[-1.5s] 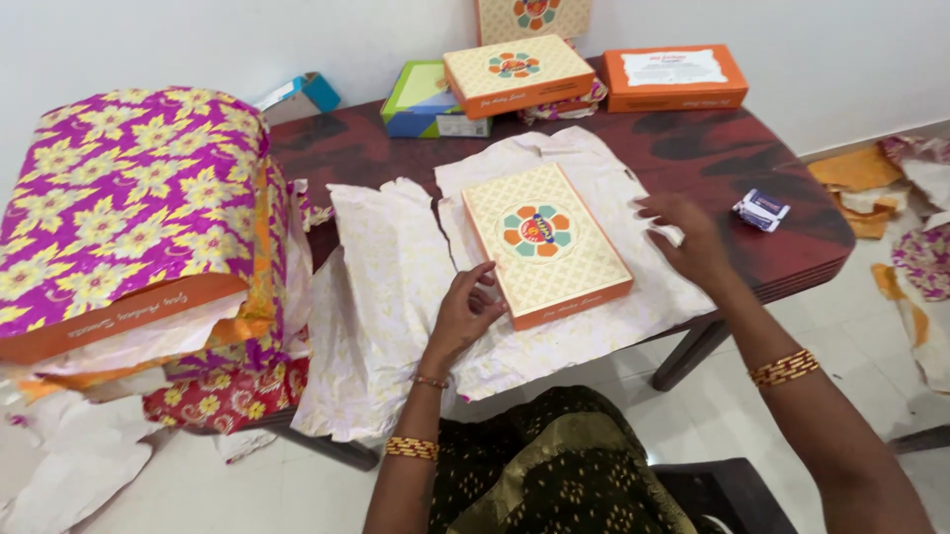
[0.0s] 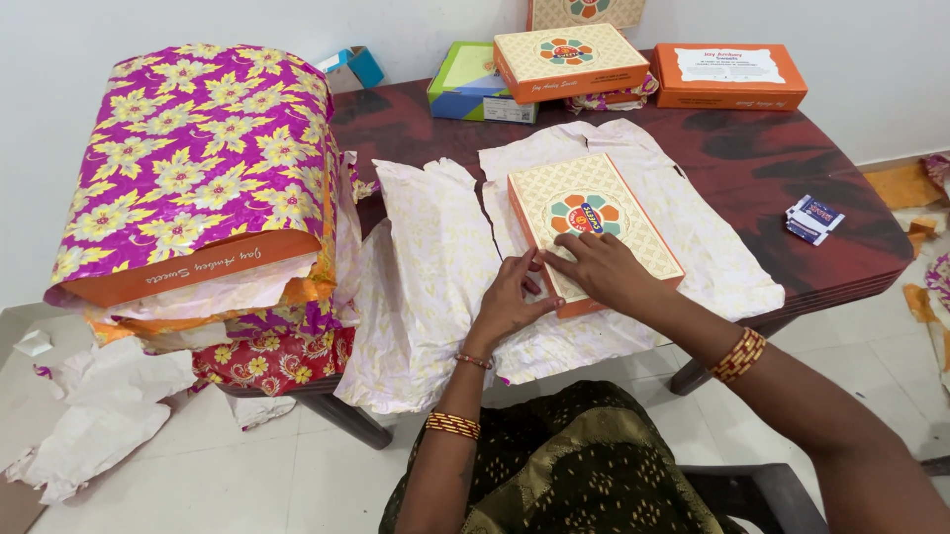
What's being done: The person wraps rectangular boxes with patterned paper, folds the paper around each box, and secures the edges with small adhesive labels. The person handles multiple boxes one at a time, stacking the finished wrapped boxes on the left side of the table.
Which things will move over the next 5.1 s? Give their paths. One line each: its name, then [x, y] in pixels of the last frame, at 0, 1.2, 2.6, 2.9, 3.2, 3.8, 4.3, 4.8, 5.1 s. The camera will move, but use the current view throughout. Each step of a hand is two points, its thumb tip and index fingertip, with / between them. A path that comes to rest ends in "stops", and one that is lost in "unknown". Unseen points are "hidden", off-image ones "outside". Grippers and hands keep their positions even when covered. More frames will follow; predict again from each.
right hand: [577, 273]/[544, 252] [562, 195]/[539, 167] [661, 232]/[642, 211] [691, 281]/[668, 248] [694, 301]/[671, 274] [590, 324]/[568, 299] [582, 324]/[555, 296] [573, 321]/[555, 281] [593, 318]/[581, 303]

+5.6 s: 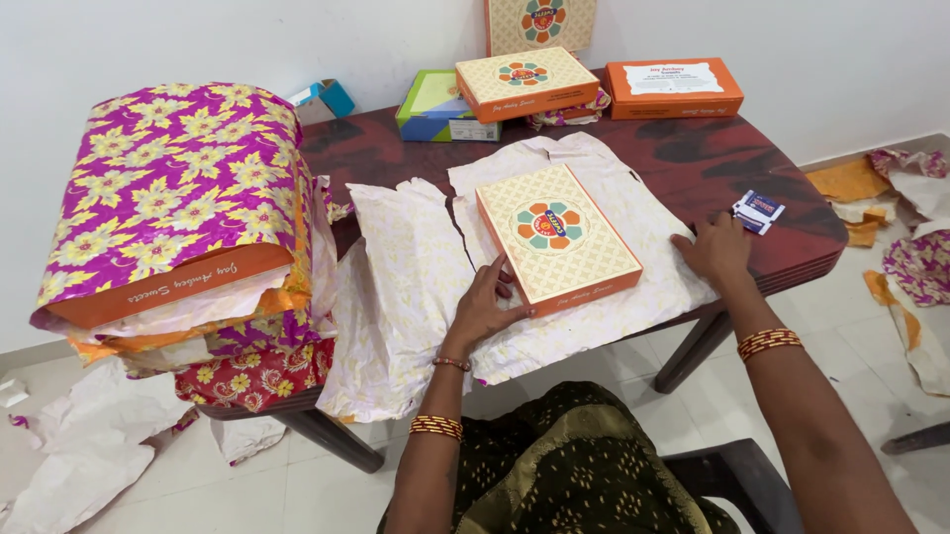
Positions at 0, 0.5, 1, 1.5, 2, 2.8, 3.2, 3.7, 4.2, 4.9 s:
magenta floral wrapping paper sheet with white underside: [481, 249] [480, 249] [478, 248] [478, 250] [476, 247] [480, 252] [480, 267] [479, 267] [498, 249] [569, 244]
left hand: [537, 316]/[503, 251] [536, 314]/[503, 251] [537, 311]/[504, 251] [532, 312]/[502, 250] [531, 310]/[499, 250] [529, 311]/[506, 263] [432, 320]/[404, 300] [397, 327]/[361, 307] [508, 212]/[489, 181] [513, 272]/[487, 247]
right hand: [674, 241]/[700, 227] [647, 212]/[646, 203] [599, 220]/[585, 202] [555, 192]/[563, 167] [519, 192]/[526, 162] [547, 267]/[549, 229] [545, 265]/[548, 228] [543, 267]/[548, 228] [547, 268]/[549, 228] [592, 248]/[570, 226]

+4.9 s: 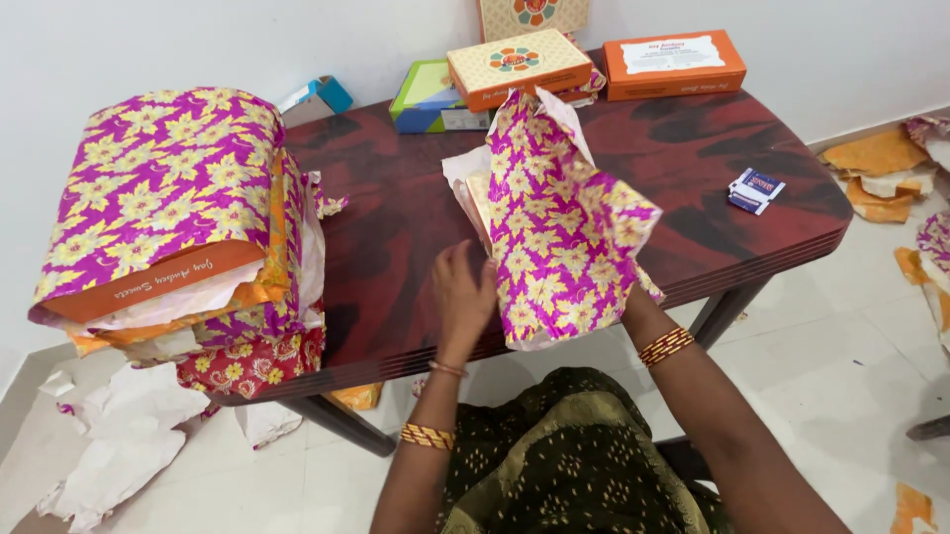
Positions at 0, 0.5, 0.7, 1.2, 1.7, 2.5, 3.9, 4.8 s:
left hand: [493, 259]/[468, 236] [583, 274]/[568, 229] [588, 273]/[568, 228] [528, 226]/[512, 206] [508, 228]/[471, 219] [507, 225]/[501, 211] [579, 259]/[565, 224] [584, 252]/[568, 214]
right hand: [573, 233]/[553, 211] [591, 228]/[566, 210] [586, 229]/[559, 216] [576, 231]/[551, 219] [573, 231]/[550, 220] [571, 228]/[550, 219] [519, 228]/[513, 208] [540, 151]/[549, 141]

